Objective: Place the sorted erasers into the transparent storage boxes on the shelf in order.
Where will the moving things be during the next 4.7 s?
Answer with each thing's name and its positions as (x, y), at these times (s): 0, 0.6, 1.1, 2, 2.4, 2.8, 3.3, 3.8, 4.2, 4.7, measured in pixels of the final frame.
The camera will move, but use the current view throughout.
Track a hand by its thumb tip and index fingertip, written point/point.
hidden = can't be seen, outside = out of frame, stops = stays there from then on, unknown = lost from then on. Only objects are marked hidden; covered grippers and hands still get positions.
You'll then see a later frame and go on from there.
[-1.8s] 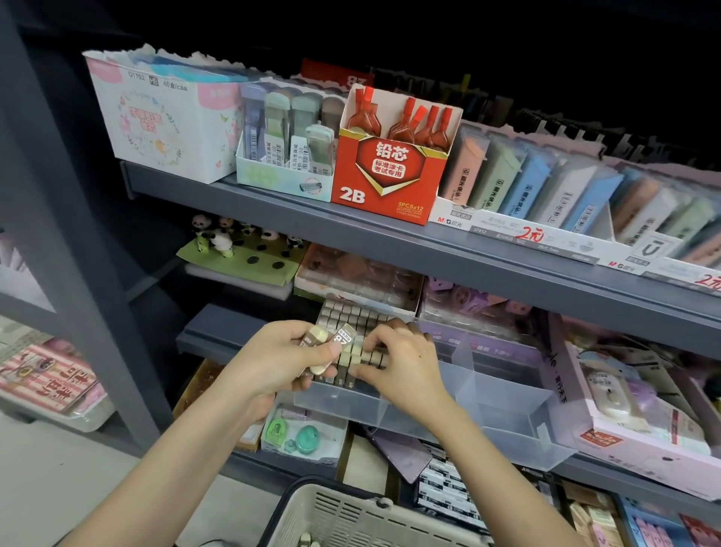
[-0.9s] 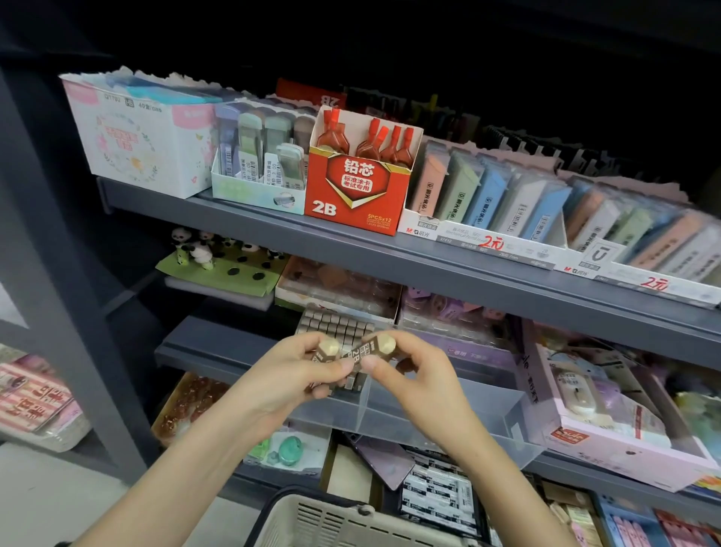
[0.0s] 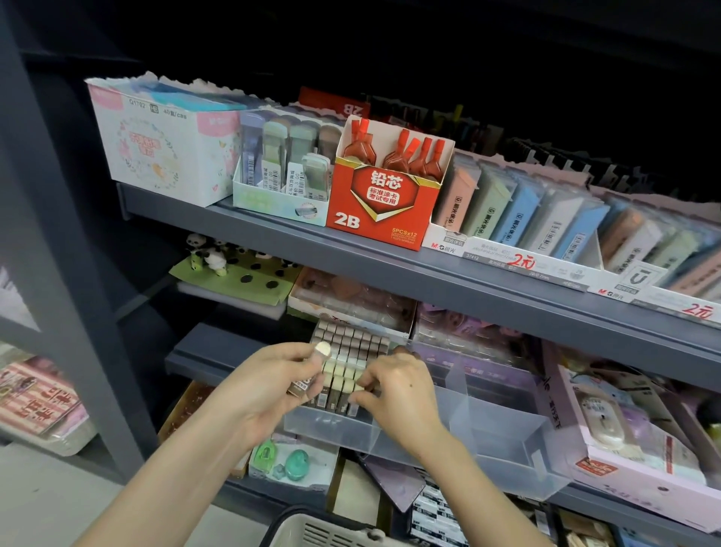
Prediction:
cream eraser in brown sleeve: (310, 368) (366, 379) (375, 394) (372, 406) stops
left hand: (323, 361)/(332, 354) (363, 396)/(372, 367) (340, 389)/(360, 377) (284, 413)/(289, 382) outside/(266, 537) outside/(270, 535) outside/(269, 536) outside/(272, 532) outside/(271, 533) outside/(301, 528)
right hand: (342, 408)/(362, 396) (367, 375)/(361, 356) (363, 392)/(371, 372) (395, 428)/(404, 419) outside outside outside outside outside outside

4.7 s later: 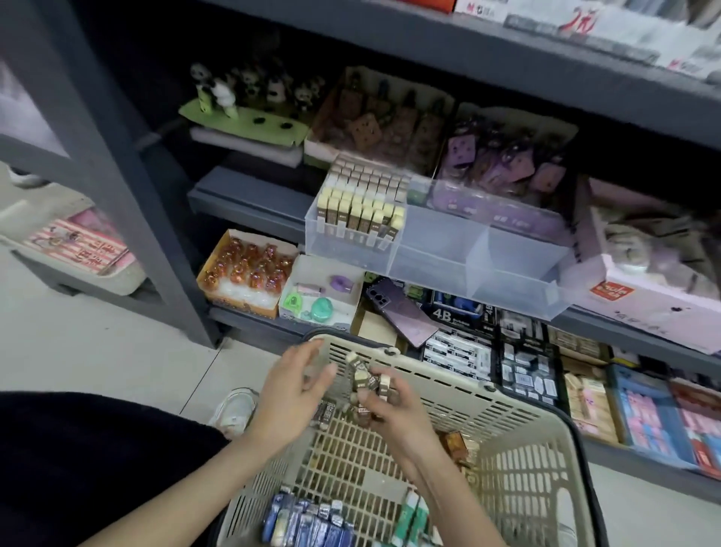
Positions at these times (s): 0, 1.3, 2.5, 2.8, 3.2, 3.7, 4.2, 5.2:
bunch of brown-sleeved erasers: (370, 383) (319, 160) (377, 163) (372, 163) (371, 163) (371, 164) (360, 125) (241, 151)
cream eraser in brown sleeve: hidden (418, 195) (412, 194) (413, 190) (399, 211) (394, 223) (395, 223) hidden
left hand: (338, 359)/(325, 337) (353, 185)/(346, 156) (393, 206)/(368, 163) (390, 207)/(365, 165) (386, 207)/(366, 164) (385, 208)/(367, 165) (386, 176)/(372, 140) (279, 165)/(280, 136)
right hand: (353, 400)/(361, 373) (418, 190)/(424, 184) (413, 198)/(417, 182) (412, 193)/(419, 179) (397, 210)/(399, 200) (395, 211)/(394, 207) (404, 178)/(407, 171) (318, 201)/(323, 193)

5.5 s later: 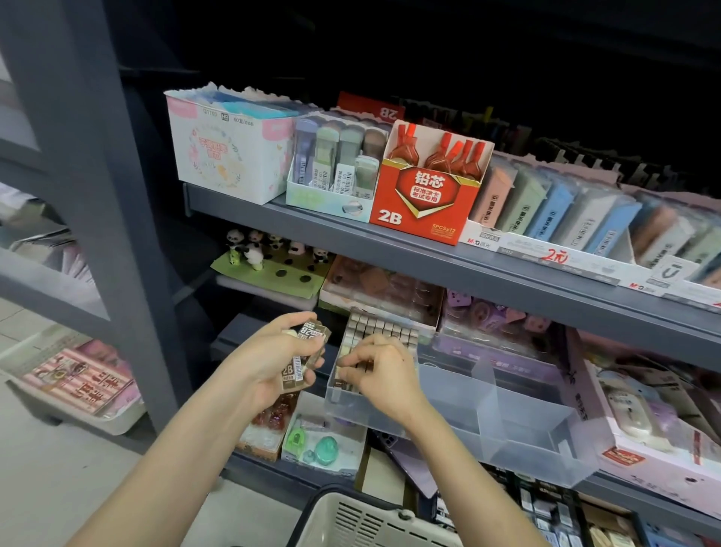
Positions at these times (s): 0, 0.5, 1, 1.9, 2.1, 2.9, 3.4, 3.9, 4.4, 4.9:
bunch of brown-sleeved erasers: (302, 353) (312, 359) (320, 374) (307, 343) (313, 343) (307, 367) hidden hidden hidden hidden
cream eraser in brown sleeve: hidden hidden (361, 357) (323, 341) (329, 338) (374, 356) (386, 365) (369, 368) (363, 377) (363, 387)
cream eraser in brown sleeve: hidden hidden hidden hidden hidden hidden (312, 346) (308, 356) (305, 367) (301, 377)
left hand: (325, 341)/(324, 312) (337, 353)/(338, 320) (351, 363)/(357, 354) (311, 343)/(322, 339) (324, 336)/(324, 340) (365, 356)/(359, 359) (350, 349)/(340, 343) (355, 365)/(341, 352) (357, 364)/(343, 353) (324, 354)/(326, 337)
right hand: (335, 362)/(334, 358) (333, 365)/(339, 362) (356, 377)/(361, 364) (350, 364)/(348, 347) (339, 370)/(342, 358) (347, 365)/(346, 344) (371, 370)/(378, 348) (359, 369)/(366, 358) (353, 376)/(356, 367) (352, 380)/(359, 364)

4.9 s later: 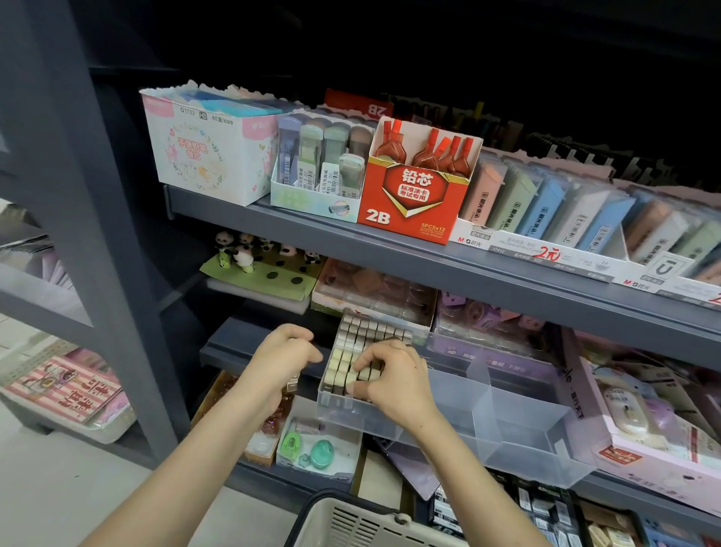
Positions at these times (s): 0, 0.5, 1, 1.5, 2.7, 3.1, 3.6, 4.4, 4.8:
cream eraser in brown sleeve: (350, 394) (377, 412) (377, 412) (377, 412) (335, 420) (357, 416) (368, 393) (346, 390) (347, 389)
cream eraser in brown sleeve: (292, 381) (297, 353) (354, 366) (387, 364) (336, 354) (329, 339) (321, 342) (325, 342) (330, 344)
left hand: (315, 357)/(317, 339) (321, 337)/(315, 317) (362, 306)/(371, 301) (384, 378)/(380, 356) (346, 363)/(342, 357) (339, 349)/(335, 343) (331, 349)/(329, 345) (335, 351)/(331, 344) (341, 354)/(339, 346)
right hand: (344, 383)/(351, 367) (350, 363)/(355, 356) (357, 355)/(358, 344) (388, 358)/(394, 349) (360, 412)/(366, 403) (372, 420)/(356, 393) (379, 390)/(370, 373) (337, 383)/(342, 367) (346, 374)/(351, 365)

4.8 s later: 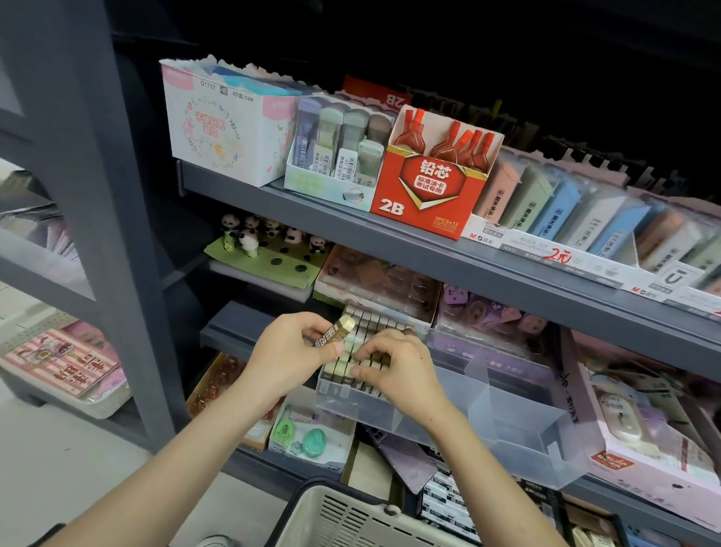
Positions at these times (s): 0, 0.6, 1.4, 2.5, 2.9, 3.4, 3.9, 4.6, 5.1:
cream eraser in brown sleeve: (333, 333) (355, 344) (352, 370) (345, 372) hidden hidden hidden hidden hidden
left hand: (344, 343)/(342, 336) (363, 350)/(357, 343) (344, 363)/(358, 358) (328, 355)/(354, 350) (292, 436)/(309, 429) outside/(289, 505) outside/(292, 502) stops
right hand: (346, 364)/(352, 355) (369, 363)/(357, 357) (369, 370)/(369, 360) (365, 373)/(369, 365) (423, 443)/(426, 450) outside outside outside outside

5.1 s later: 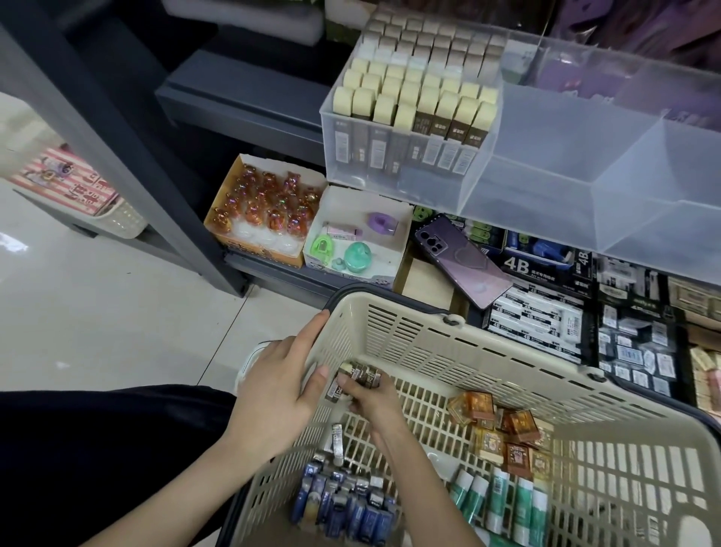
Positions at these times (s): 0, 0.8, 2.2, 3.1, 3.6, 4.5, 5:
small bunch of brown-sleeved erasers: (354, 379) (408, 358) (349, 9) (360, 6) (364, 5) (421, 112) (434, 124)
cream eraser in brown sleeve: hidden hidden (450, 113) (449, 129) (451, 146) hidden hidden
left hand: (330, 368)/(327, 308) (343, 354)/(339, 317) (424, 83)/(356, 4) (442, 83)/(365, 7) (435, 95)/(372, 26) (436, 94)/(406, 67) (435, 91)/(404, 64)
right hand: (335, 379)/(351, 368) (399, 347)/(394, 344) (431, 99)/(454, 72) (419, 106)/(416, 90) (373, 3)/outside (419, 113)/(422, 114) (427, 112)/(437, 121)

